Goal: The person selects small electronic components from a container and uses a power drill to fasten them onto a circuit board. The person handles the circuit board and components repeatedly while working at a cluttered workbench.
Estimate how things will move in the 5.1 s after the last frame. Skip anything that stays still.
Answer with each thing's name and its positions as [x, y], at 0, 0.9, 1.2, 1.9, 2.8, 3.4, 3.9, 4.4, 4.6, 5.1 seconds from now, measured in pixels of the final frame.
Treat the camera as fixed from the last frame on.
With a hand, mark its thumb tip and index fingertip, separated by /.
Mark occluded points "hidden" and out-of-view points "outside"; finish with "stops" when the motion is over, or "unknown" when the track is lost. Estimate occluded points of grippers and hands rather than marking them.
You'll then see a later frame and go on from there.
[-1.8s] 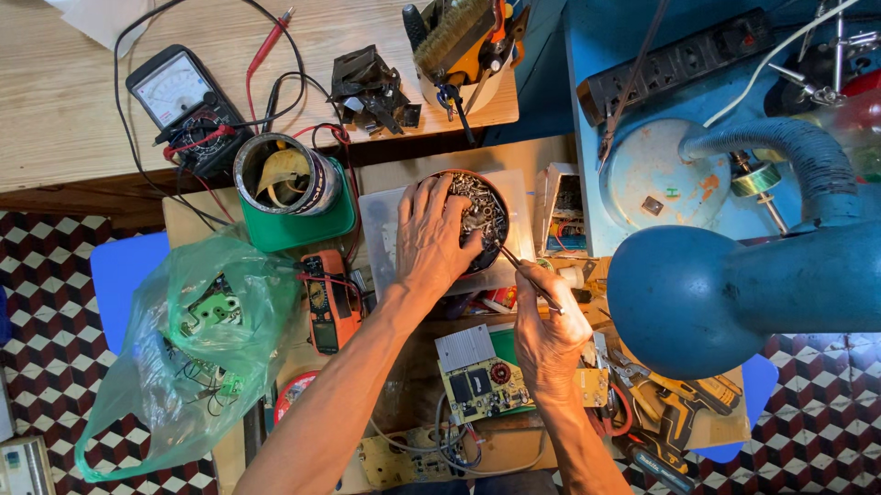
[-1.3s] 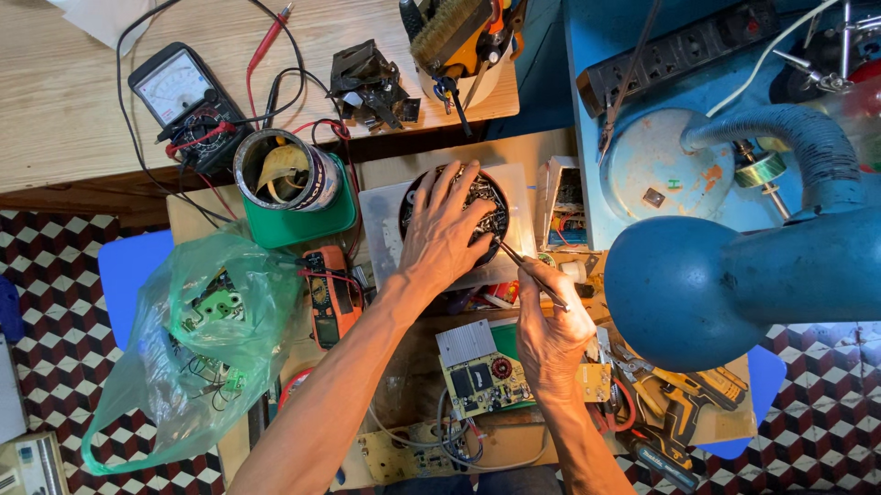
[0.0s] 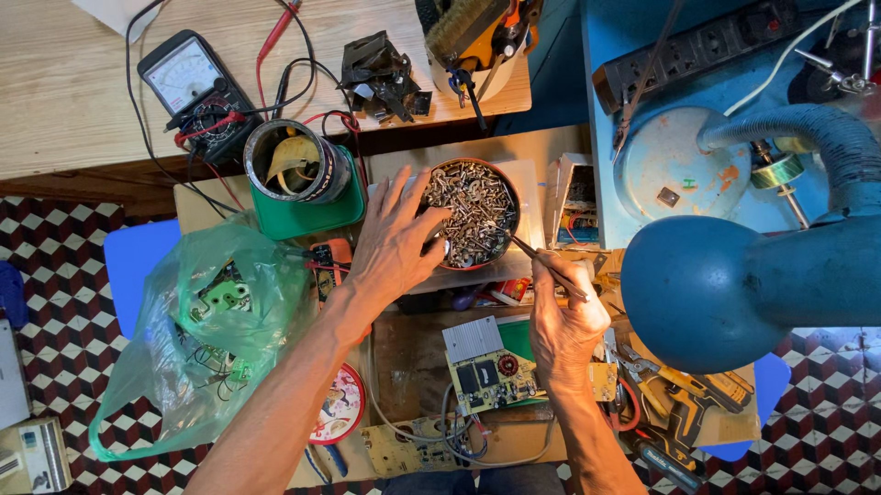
left hand: [443, 243]/[443, 216] [479, 219]/[490, 211] [481, 226]/[478, 221] [480, 218]/[481, 214] [486, 217]/[484, 211] [474, 193]/[478, 183] [480, 211]/[492, 194] [473, 265]/[485, 241] [480, 217]/[484, 197] [478, 228]/[492, 199]

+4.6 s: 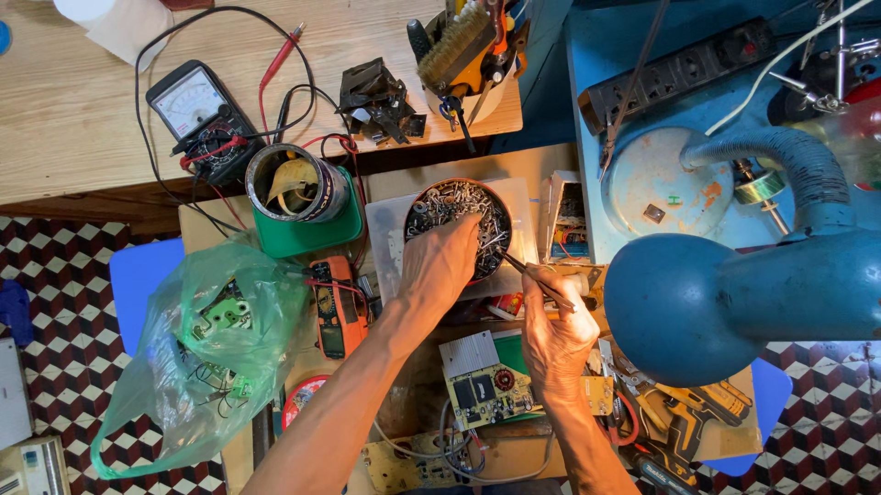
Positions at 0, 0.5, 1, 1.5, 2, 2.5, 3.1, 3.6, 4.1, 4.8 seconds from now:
metal tweezers: [534, 278] [539, 279] [538, 276] [539, 275] [538, 275] [540, 271] [540, 273] [538, 270] [539, 270] [552, 277]
left hand: [471, 239]/[475, 219] [472, 248]/[485, 220] [473, 248]/[476, 233] [474, 239]/[467, 209] [456, 226]/[469, 218] [457, 224]/[459, 193] [461, 228]/[456, 203] [472, 214]/[467, 199] [478, 213]/[470, 211] [457, 251]/[463, 241]
right hand: [529, 280]/[533, 269] [531, 276]/[534, 267] [529, 274]/[532, 265] [531, 272]/[534, 263] [528, 274]/[531, 265] [530, 270]/[533, 263] [529, 270]/[532, 262] [528, 269]/[530, 260] [528, 268]/[531, 261] [551, 276]/[556, 269]

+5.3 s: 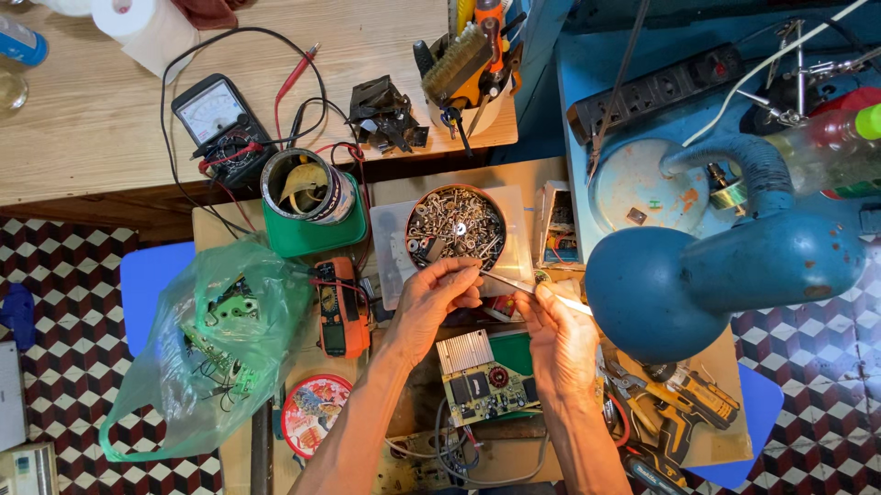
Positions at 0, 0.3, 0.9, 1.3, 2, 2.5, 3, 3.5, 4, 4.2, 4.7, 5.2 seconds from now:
metal tweezers: [534, 292] [537, 301] [549, 349] [528, 301] [499, 233] [512, 274] [518, 273] [521, 271] [505, 242] [510, 256] [513, 250] [500, 242]
left hand: [468, 273]/[476, 265] [460, 272]/[464, 265] [491, 250]/[484, 232] [436, 264]/[443, 255] [432, 274]/[437, 268] [446, 223]/[442, 204] [451, 233]/[444, 204] [464, 273]/[474, 226] [444, 240]/[443, 221] [442, 237]/[438, 207] [456, 233]/[451, 207] [454, 242]/[439, 207]
right hand: [549, 293]/[543, 288] [576, 302]/[567, 300] [521, 340]/[499, 355] [516, 295]/[516, 283] [491, 233]/[492, 224] [502, 269]/[507, 257] [505, 268]/[513, 255] [508, 265]/[517, 257] [496, 239]/[501, 231] [498, 251]/[505, 243] [499, 246]/[507, 239] [493, 241]/[495, 229]

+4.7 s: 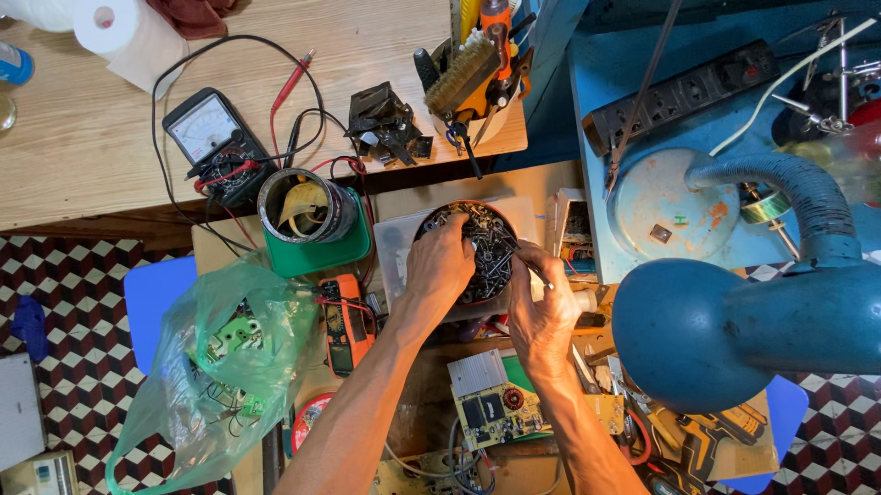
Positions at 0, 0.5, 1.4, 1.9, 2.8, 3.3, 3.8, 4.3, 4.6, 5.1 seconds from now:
metal tweezers: [531, 267] [516, 257] [520, 251] [535, 269] [515, 258] [528, 268] [505, 265] [521, 263] [507, 256] [519, 262]
left hand: [467, 242]/[461, 214] [466, 252]/[448, 214] [487, 286]/[488, 250] [473, 304]/[466, 282] [463, 303]/[462, 306] [452, 306]/[454, 295] [460, 309]/[460, 310] [454, 312]/[457, 303] [449, 311]/[454, 299] [448, 314]/[450, 306]
right hand: [516, 262]/[524, 255] [508, 256]/[511, 244] [508, 249]/[514, 240] [525, 265]/[532, 259] [502, 253]/[506, 242] [514, 265]/[521, 255] [490, 263]/[495, 252] [506, 260]/[510, 251] [496, 252]/[499, 240] [504, 258]/[509, 245]

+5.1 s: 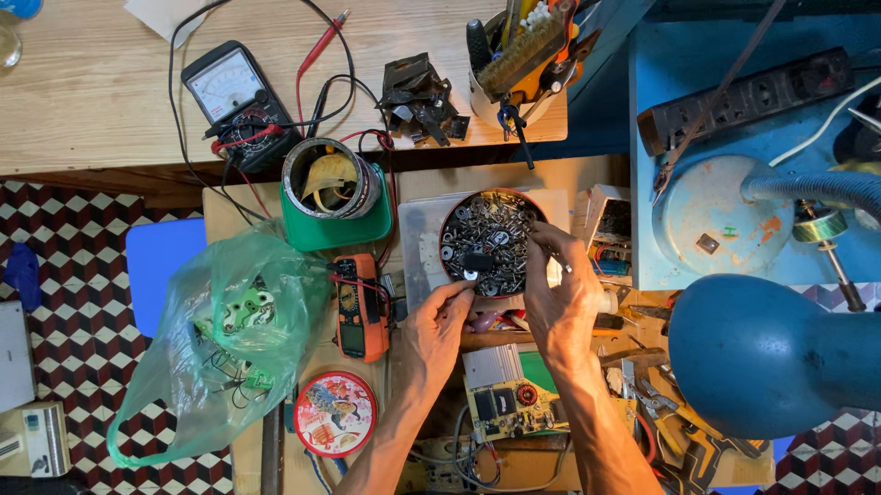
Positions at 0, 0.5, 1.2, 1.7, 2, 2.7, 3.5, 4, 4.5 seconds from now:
metal tweezers: [549, 252] [565, 248] [556, 259] [547, 249] [548, 247] [584, 260] [582, 267] [578, 295] [579, 316]
left hand: [467, 297]/[468, 289] [466, 298]/[470, 291] [471, 302]/[476, 292] [471, 303]/[476, 294] [471, 304]/[476, 295] [498, 233]/[502, 216] [495, 196]/[495, 186] [481, 195]/[481, 197] [492, 187]/[487, 181]
right hand: [532, 246]/[540, 233] [555, 247]/[563, 241] [539, 255]/[547, 250] [533, 245]/[536, 234] [536, 244]/[541, 235] [591, 260]/[595, 260] [588, 265]/[587, 267] [593, 301]/[594, 293] [604, 326]/[596, 316]

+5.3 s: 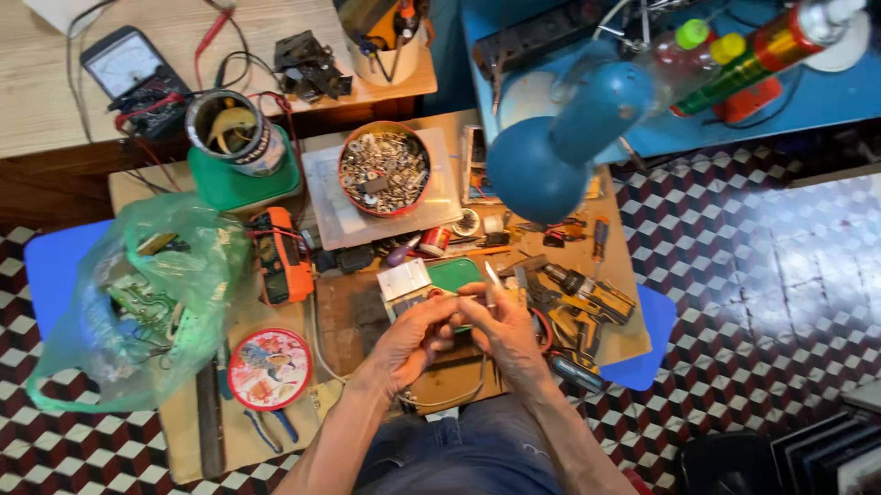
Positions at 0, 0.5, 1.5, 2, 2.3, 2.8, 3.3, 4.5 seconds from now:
yellow circuit board with silver heat sink: [416, 294] [456, 329] [450, 318] stops
left hand: [449, 302]/[456, 301] [432, 345]/[435, 345] [473, 369]/[472, 360] [480, 370]/[477, 355] [465, 380]/[462, 367] [364, 395]/[362, 405] [479, 388]/[473, 376] [473, 368]/[477, 354]
right hand: [471, 307]/[465, 298] [567, 268]/[566, 252] [518, 371]/[512, 366] [491, 398]/[487, 382] [468, 405]/[470, 391] [478, 387]/[482, 381] [530, 389]/[532, 385] [511, 372]/[508, 363]

